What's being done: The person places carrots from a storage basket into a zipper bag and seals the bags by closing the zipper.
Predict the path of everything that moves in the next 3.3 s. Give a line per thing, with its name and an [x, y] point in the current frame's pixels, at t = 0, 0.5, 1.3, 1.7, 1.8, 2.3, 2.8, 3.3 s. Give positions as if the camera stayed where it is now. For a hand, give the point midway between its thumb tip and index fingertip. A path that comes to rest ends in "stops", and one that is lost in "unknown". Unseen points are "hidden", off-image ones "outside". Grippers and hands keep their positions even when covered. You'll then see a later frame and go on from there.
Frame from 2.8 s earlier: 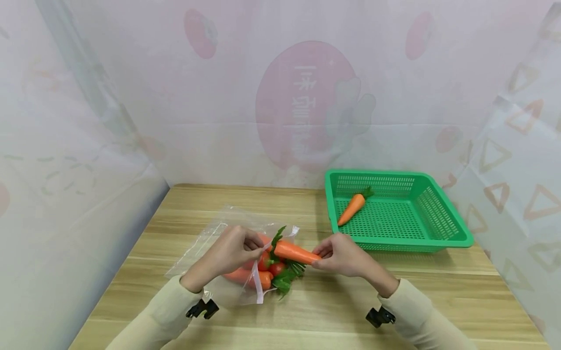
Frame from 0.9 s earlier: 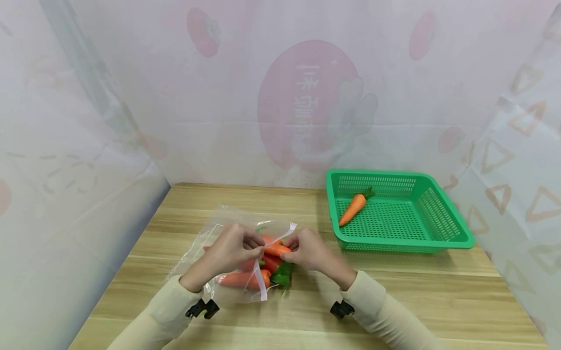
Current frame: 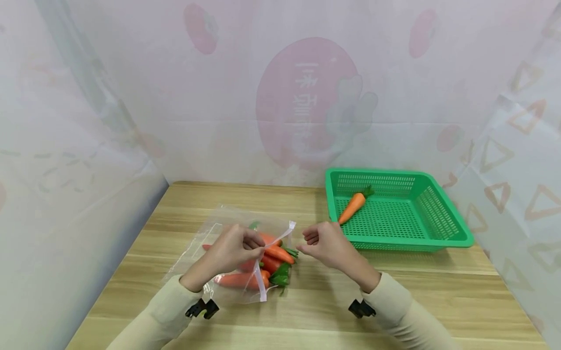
right hand: [292, 241] [319, 220] [338, 219] [338, 215] [338, 215] [339, 215] [347, 215] unknown

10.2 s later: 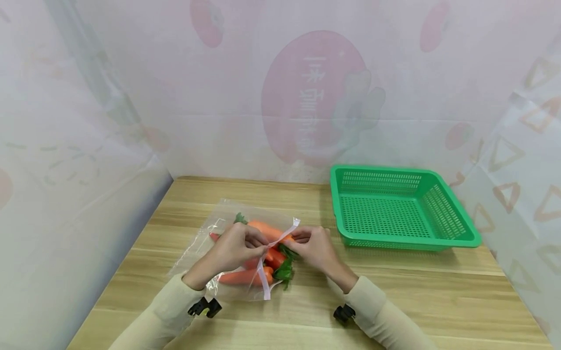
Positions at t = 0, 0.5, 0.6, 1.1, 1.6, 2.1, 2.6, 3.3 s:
left hand: [261, 249] [262, 250] [262, 250] [262, 251] [256, 263] [258, 294] [260, 296] unknown
right hand: [278, 239] [292, 234] [294, 229] [290, 224] stops

